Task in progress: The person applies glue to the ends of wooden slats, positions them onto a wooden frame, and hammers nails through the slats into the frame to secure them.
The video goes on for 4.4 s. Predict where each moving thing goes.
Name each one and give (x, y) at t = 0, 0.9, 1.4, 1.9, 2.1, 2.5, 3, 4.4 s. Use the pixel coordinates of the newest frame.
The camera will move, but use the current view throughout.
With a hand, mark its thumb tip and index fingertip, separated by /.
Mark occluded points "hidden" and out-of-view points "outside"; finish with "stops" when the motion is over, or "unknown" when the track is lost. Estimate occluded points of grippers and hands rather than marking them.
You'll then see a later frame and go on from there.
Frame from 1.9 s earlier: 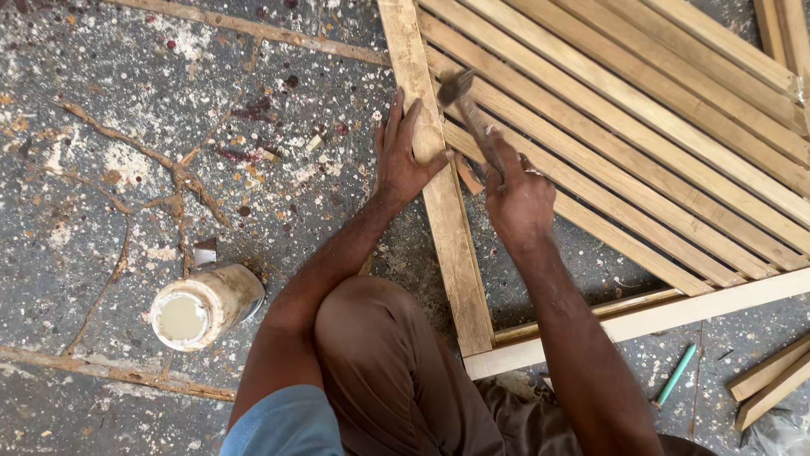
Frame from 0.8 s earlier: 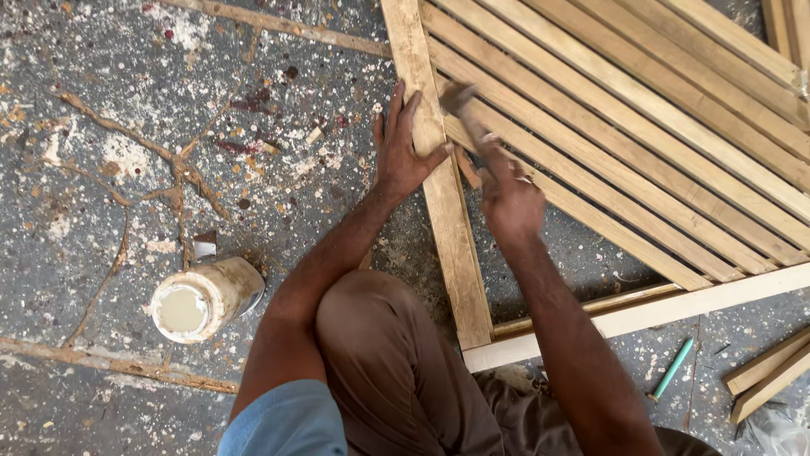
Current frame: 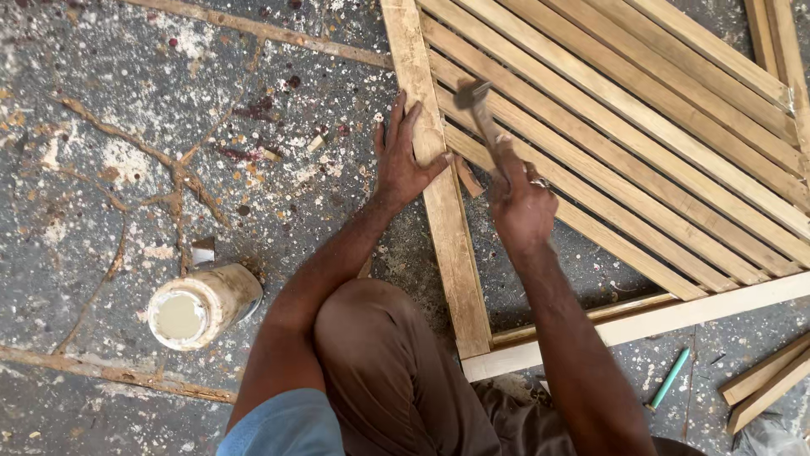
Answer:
wooden-handled hammer: (485, 125) (473, 141) (497, 134) (572, 312) (580, 362) (527, 342) (519, 317) (552, 345)
left hand: (453, 161)/(415, 102) (453, 161)/(416, 103) (455, 159)/(415, 101) (444, 159)/(437, 119) (434, 159)/(428, 120) (604, 259)/(608, 254) (673, 368)/(672, 365) (441, 129)/(440, 125)
right hand: (499, 169)/(503, 141) (495, 186)/(500, 151) (502, 183)/(505, 146) (566, 343)/(584, 318) (570, 375)/(584, 350) (517, 361)/(529, 336) (488, 360)/(500, 331) (542, 378)/(559, 351)

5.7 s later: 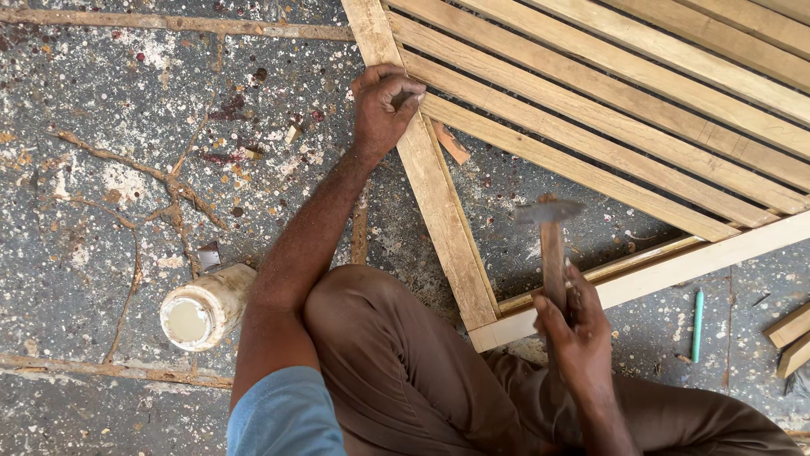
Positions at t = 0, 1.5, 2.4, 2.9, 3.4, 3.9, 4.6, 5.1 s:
wooden-handled hammer: (553, 266) (465, 119) (487, 97) (456, 104) (459, 107) (472, 98) (475, 102) (462, 100)
left hand: (421, 97)/(420, 91) (425, 93)/(419, 72) (408, 97)/(371, 66) (407, 99)/(372, 67) (409, 99)/(372, 69) (408, 99)/(373, 69) stops
right hand: (542, 302)/(570, 269) (479, 158)/(493, 125) (481, 140)/(498, 114) (470, 149)/(479, 119) (472, 153)/(483, 119) (473, 150)/(488, 116) (470, 149)/(478, 124) (470, 144)/(479, 118)

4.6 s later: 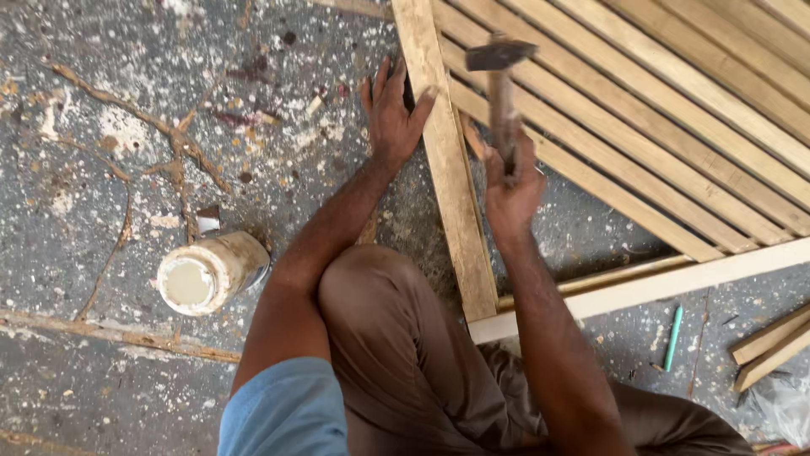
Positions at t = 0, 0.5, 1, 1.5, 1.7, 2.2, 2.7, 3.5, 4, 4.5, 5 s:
wooden-handled hammer: (501, 101) (492, 97) (479, 106) (686, 338) (708, 369) (792, 359) (776, 346) (781, 341) (800, 349) (768, 358) (768, 358)
wooden frame with diagonal slats: (630, 122) (630, 122) (630, 122) (630, 122) (630, 122) (630, 122) (630, 122) (630, 122) (630, 122) (630, 122) (675, 101)
left hand: (437, 85)/(403, 49) (437, 84)/(405, 46) (437, 87)/(407, 46) (450, 97)/(403, 53) (447, 86)/(405, 49) (495, 89)/(476, 86) (502, 175)/(483, 164) (488, 175)/(465, 162) (486, 179)/(463, 166) (547, 312)/(546, 248) (522, 301)/(538, 258)
right hand: (490, 147)/(502, 123) (492, 142)/(506, 117) (483, 151)/(499, 115) (664, 343)/(684, 326) (692, 355)/(703, 352) (750, 316)/(782, 317) (745, 320)/(756, 309) (729, 314)/outside (745, 317)/outside (690, 273)/(726, 278) (684, 267)/(715, 274)

